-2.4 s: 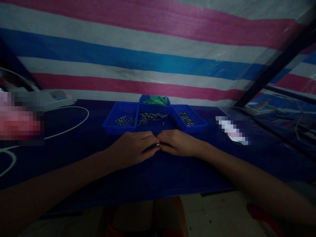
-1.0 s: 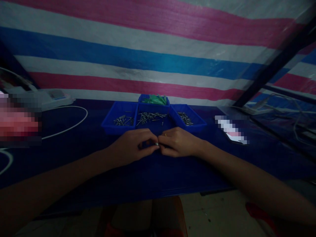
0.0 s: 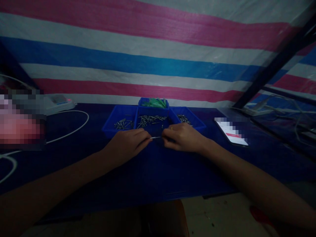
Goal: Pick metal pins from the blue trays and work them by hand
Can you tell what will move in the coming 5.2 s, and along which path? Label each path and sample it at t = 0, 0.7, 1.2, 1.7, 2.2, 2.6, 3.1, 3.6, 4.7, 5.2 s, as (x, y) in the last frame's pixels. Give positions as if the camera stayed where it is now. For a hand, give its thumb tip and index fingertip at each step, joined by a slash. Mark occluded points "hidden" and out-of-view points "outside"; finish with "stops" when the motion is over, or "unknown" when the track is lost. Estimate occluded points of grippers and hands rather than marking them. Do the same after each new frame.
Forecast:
thin metal pin: (156, 138) (155, 137) (156, 143) (156, 144) (157, 138) (159, 132) (160, 125) hidden hidden (154, 147)
left hand: (151, 142)/(150, 141) (148, 140)/(149, 141) (148, 144)/(146, 145) (149, 147)/(146, 147) (150, 142)/(148, 142) (149, 139)/(146, 140) (150, 150)/(146, 150) (148, 149)/(146, 150) unknown
right hand: (165, 141)/(167, 142) (166, 139)/(165, 140) (176, 126)/(176, 125) (177, 126)/(175, 123) (168, 134)/(166, 129) (169, 131)/(167, 131) (165, 132)/(162, 127) (154, 143)/(155, 136) unknown

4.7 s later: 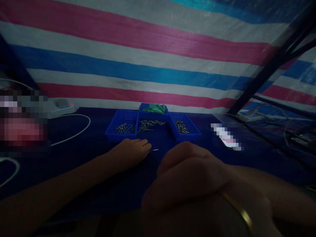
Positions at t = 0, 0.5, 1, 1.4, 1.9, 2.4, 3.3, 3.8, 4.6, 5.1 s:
thin metal pin: hidden (155, 151) (153, 145) (151, 140) (154, 147) (154, 147) (152, 148) (154, 148) stops

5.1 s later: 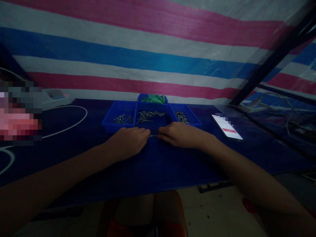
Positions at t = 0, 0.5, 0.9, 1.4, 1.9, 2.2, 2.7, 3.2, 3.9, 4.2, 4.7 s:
thin metal pin: (154, 136) (155, 136) (153, 140) (153, 139) (153, 137) (153, 139) (153, 132) (152, 132) (172, 108) hidden hidden
left hand: (147, 137)/(145, 139) (150, 138)/(149, 137) (150, 142)/(151, 142) (149, 141)/(144, 142) (145, 138)/(143, 139) (145, 139)/(143, 140) (145, 136)/(141, 138) (146, 135)/(141, 138) (146, 138)/(141, 140) (145, 139)/(142, 140) (143, 137)/(140, 138)
right hand: (160, 138)/(162, 139) (159, 139)/(161, 140) (157, 141)/(159, 140) (157, 141)/(159, 141) (159, 140)/(162, 140) (160, 141)/(161, 139) (159, 136)/(161, 137) (159, 134)/(160, 135) (174, 111)/(176, 113) (172, 114)/(174, 114) (152, 128)/(149, 127)

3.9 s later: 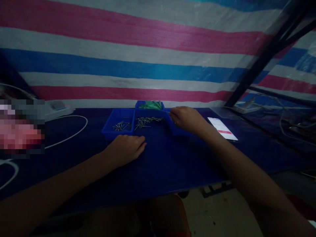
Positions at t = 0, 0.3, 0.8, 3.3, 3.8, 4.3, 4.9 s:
thin metal pin: hidden hidden (145, 130) (149, 148) (149, 150) (152, 145) (152, 146)
right hand: (170, 116)/(173, 118) (169, 119)/(171, 119) (150, 134)/(148, 133) (155, 150)/(154, 150) (155, 149)/(155, 150) (156, 147)/(156, 147) (156, 147)/(155, 146)

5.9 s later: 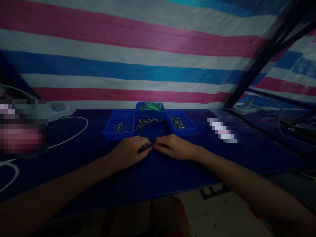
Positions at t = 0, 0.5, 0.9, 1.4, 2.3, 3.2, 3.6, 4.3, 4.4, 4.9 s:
thin metal pin: (152, 147) (152, 145) (151, 146) (152, 143) (151, 145) (151, 142) (151, 140) (177, 118) hidden hidden
left hand: (149, 150)/(149, 149) (146, 149)/(146, 150) (145, 148)/(145, 149) (145, 145)/(145, 144) (145, 146)/(143, 147) (145, 146)/(143, 147) (143, 144)/(142, 145) (144, 143)/(137, 131) (145, 143)/(137, 131) (146, 141)/(136, 135)
right hand: (156, 149)/(157, 152) (158, 147)/(158, 149) (157, 148)/(157, 149) (157, 146)/(158, 148) (156, 148)/(157, 148) (156, 145)/(158, 147) (164, 145)/(156, 144) (181, 119)/(177, 118) (181, 118)/(176, 117) (155, 152)/(147, 149)

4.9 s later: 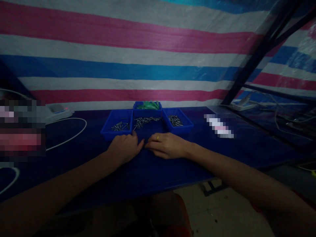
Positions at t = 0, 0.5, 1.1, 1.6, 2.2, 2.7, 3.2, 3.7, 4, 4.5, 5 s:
left hand: (144, 140)/(134, 134) (143, 141)/(136, 135) (144, 140)/(134, 131) (144, 140)/(133, 135) (144, 139)/(136, 133) (144, 138)/(134, 134) (145, 142)/(141, 140) (140, 138)/(137, 139) (141, 139)/(137, 139) (139, 146)/(134, 143) (140, 146)/(132, 143)
right hand: (153, 150)/(145, 148) (152, 149)/(149, 148) (153, 149)/(150, 148) (153, 149)/(150, 148) (153, 149)/(150, 148) (153, 149)/(150, 148) (154, 148)/(151, 146) (147, 150)/(143, 141) (152, 146)/(147, 140) stops

